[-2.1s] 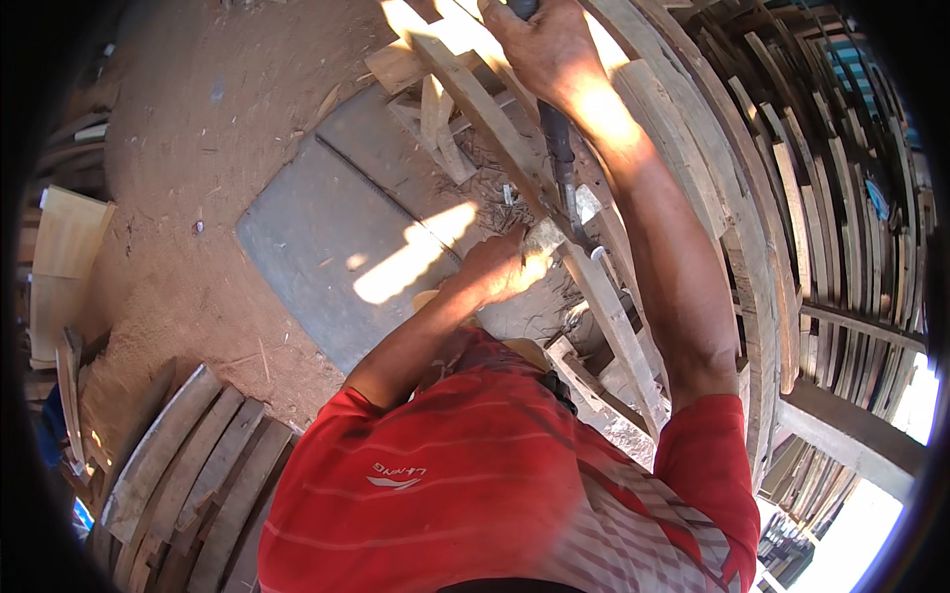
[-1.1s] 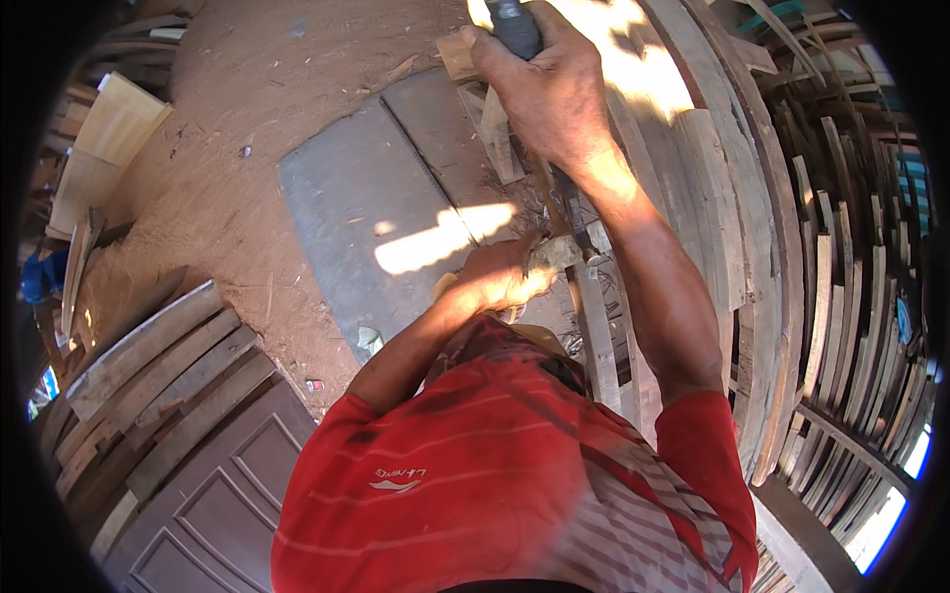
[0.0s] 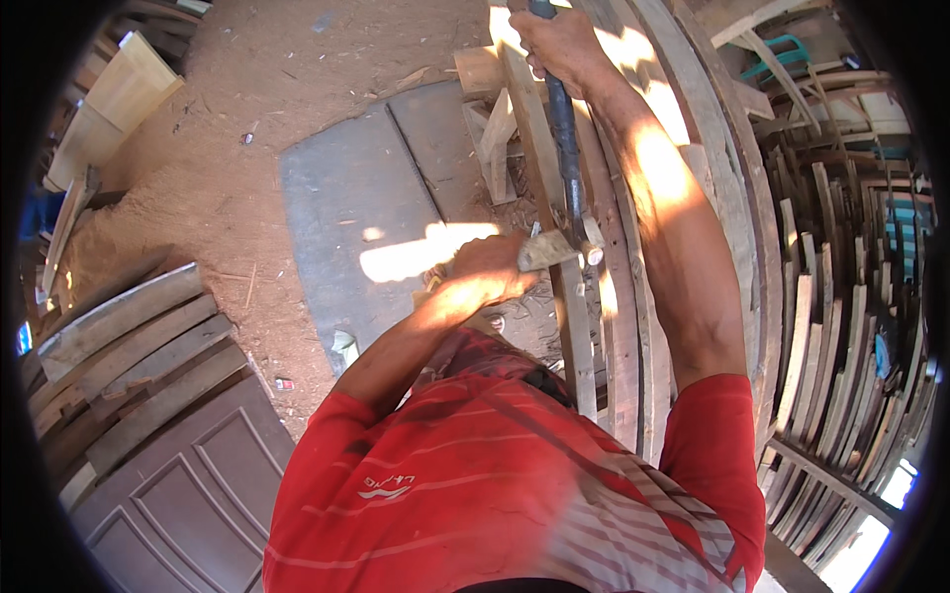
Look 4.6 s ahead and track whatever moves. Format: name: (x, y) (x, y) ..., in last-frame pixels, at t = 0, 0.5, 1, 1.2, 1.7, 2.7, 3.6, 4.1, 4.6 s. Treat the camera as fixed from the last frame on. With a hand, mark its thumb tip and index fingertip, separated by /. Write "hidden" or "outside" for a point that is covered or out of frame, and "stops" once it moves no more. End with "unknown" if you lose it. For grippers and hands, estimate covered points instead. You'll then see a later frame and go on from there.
claw hammer with black pipe handle: (563, 126) (574, 139) (589, 184) (584, 167) (660, 256) (636, 520) (561, 588) outside (544, 585)
small pale wooden block: (555, 248) (548, 246) (534, 239) (539, 238) (523, 239) (549, 291) (556, 411) (568, 462) (569, 469)
left hand: (537, 279)/(515, 240) (531, 279)/(509, 242) (518, 270)/(499, 234) (522, 267)/(501, 229) (522, 268)/(493, 228) (550, 306)/(549, 306) (544, 428)/(548, 417) (559, 477)/(555, 466) (548, 491)/(554, 474)
right hand: (507, 25)/(520, 41) (537, 21)/(546, 40) (568, 55)/(585, 61) (540, 46)/(560, 57) (609, 217)/(629, 218) (601, 556)/(613, 548) outside outside (537, 585)/(543, 587)

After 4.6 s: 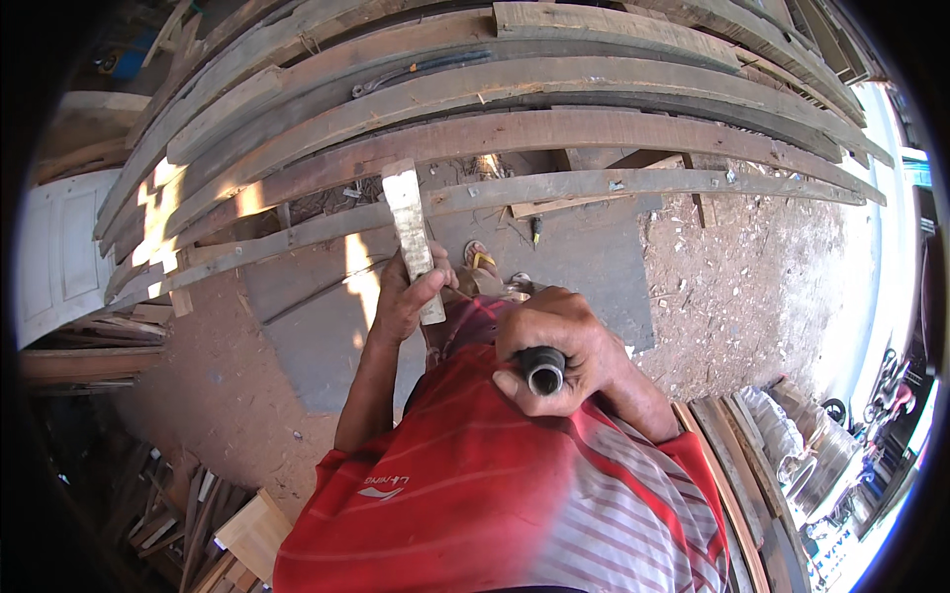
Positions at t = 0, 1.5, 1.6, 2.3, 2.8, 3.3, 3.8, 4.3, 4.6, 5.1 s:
claw hammer with black pipe handle: (531, 356) (734, 214) (744, 181) (750, 168) (745, 163) (787, 242) (800, 267) (760, 236) (730, 261) (725, 290)
small pale wooden block: (413, 240) (400, 152) (405, 145) (402, 148) (404, 147) (491, 148) (618, 193) (575, 213) (583, 245) (635, 186)
left hand: (435, 275)/(435, 254) (432, 176)/(408, 181) (436, 171)/(412, 177) (438, 172)/(415, 177) (441, 166)/(418, 171) (529, 186)/(510, 159) (623, 235)/(612, 213) (568, 252)/(556, 225) (547, 273)/(548, 230) (594, 211)/(610, 162)
right hand: (512, 373)/(529, 361) (791, 158)/(785, 169) (813, 161)/(803, 173) (811, 132)/(792, 143) (849, 154)/(833, 164) (881, 282)/(868, 272) (853, 321)/(831, 299) (804, 258)/(786, 256) (772, 260)/(758, 266) (738, 269)/(733, 282)

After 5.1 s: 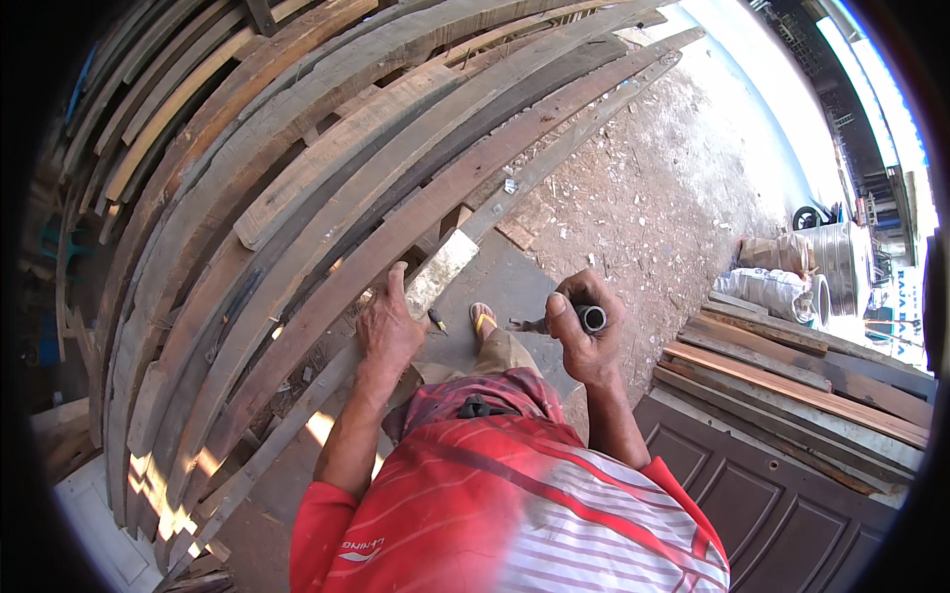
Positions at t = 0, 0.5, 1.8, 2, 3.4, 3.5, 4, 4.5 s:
claw hammer with black pipe handle: (549, 325) (601, 325) (719, 156) (729, 128) (718, 25) (711, 21) (688, 15) (710, 30)
small pale wooden block: (439, 274) (428, 275) (622, 108) (651, 77) (680, 47) (675, 48) (672, 52) (678, 104)
long grey wooden beam: (356, 353) (350, 353) (477, 229) (520, 183) (615, 101) (612, 103) (610, 103) (585, 141)
left hand: (423, 320)/(402, 276) (398, 325)/(380, 291) (575, 177)/(552, 148) (604, 143)/(588, 115) (651, 98)/(635, 78) (649, 103)/(631, 79) (640, 106)/(627, 79) (634, 119)/(618, 135)
right hand: (547, 298)/(555, 308) (631, 282)/(625, 296) (741, 135)/(734, 148) (753, 116)/(746, 127) (724, 29)/(716, 27) (719, 11)/(712, 16) outside (715, 6)/(696, 6)

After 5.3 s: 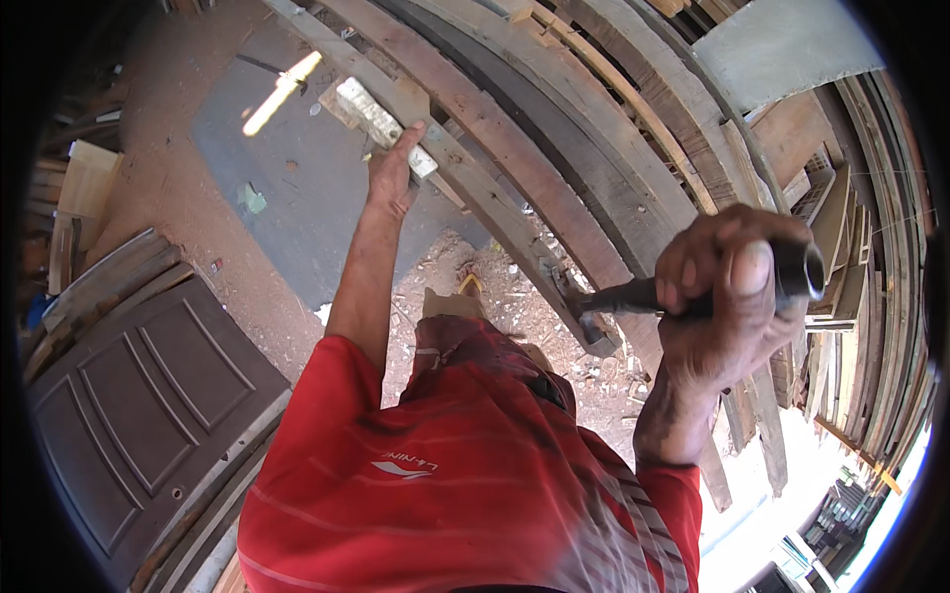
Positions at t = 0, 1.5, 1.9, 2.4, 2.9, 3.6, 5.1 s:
claw hammer with black pipe handle: (646, 295) (507, 211) (525, 218) (562, 271) (579, 264) (535, 170) (584, 298)
small pale wooden block: (384, 126) (535, 386) (560, 371) (552, 386) (590, 364) (562, 362) (545, 413)
long grey wooden beam: (349, 62) (402, 175) stops
left hand: (426, 127)/(422, 121) (567, 361)/(533, 324) (570, 349)/(538, 312) (492, 176)/(435, 181) (568, 347)/(528, 286) (569, 348)/(535, 297) (476, 129)/(423, 151)
right hand: (737, 273)/(735, 234) (347, 88)/(399, 84) (363, 91)/(399, 87) (395, 100)/(425, 118) (378, 113)/(410, 128) (427, 43)/(449, 52) (503, 156)/(547, 146)

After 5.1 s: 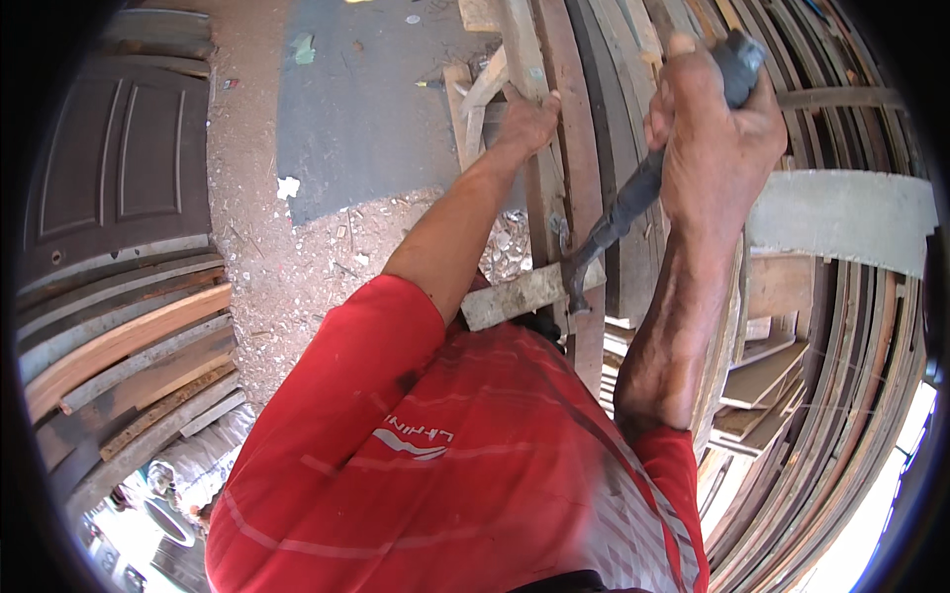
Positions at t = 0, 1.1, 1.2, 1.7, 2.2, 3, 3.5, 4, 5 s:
claw hammer with black pipe handle: (641, 185) (641, 162) (657, 206) (671, 189) (653, 181) (693, 308) (687, 361) (650, 455) (460, 97)
small pale wooden block: (531, 292) (574, 290) (544, 284) (564, 286) (558, 281) (551, 282) (574, 283) (565, 333) (319, 137)
left hand: (555, 97)/(496, 87) (504, 305)/(516, 246) (509, 303)/(519, 244) (517, 295)/(514, 237) (506, 306)/(507, 246) (519, 292)/(539, 217) (527, 287)/(557, 227) (492, 318)/(548, 273) (334, 169)/(340, 131)
right hand: (676, 40)/(685, 68) (657, 1)/(654, 26) (724, 48)/(718, 81) (747, 52)/(734, 89) (719, 61)/(714, 88) (822, 274)/(808, 252) (791, 375)/(765, 381) (695, 506)/(695, 482) (483, 60)/(489, 80)

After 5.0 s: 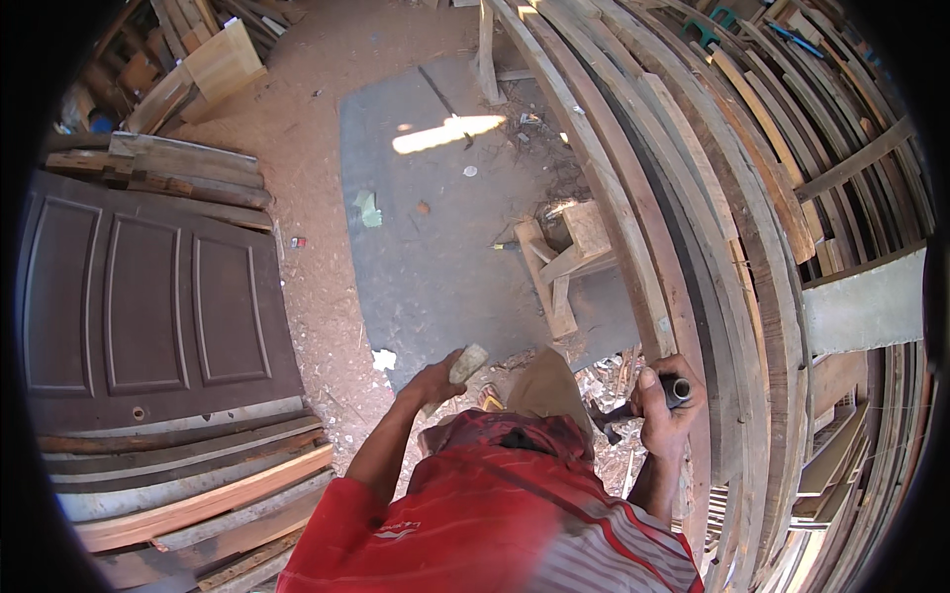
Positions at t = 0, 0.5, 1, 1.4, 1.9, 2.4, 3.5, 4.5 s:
claw hammer with black pipe handle: (631, 409) (617, 216) (573, 2) (552, 8) (556, 4) outside (499, 53) (471, 187)
small pale wooden block: (459, 374) (474, 225) (358, 317) (372, 171) (519, 5) (573, 11) stops
long grey wooden beam: (591, 156) (591, 156) (591, 156) (591, 156) (533, 105) outside (522, 100) (526, 67)
left hand: (467, 389)/(461, 344) (484, 235)/(470, 237) (373, 311)/(357, 324) (385, 173)/(371, 182) (510, 20)/(511, 9) (557, 10)/(564, 0) (490, 4)/(488, 15) (495, 31)/(492, 65)
right hand: (646, 373)/(648, 384) (581, 205)/(591, 218) outside/(619, 5) outside/(574, 6) outside/(582, 9) outside/(589, 7) (522, 56)/(510, 59) (501, 182)/(490, 184)

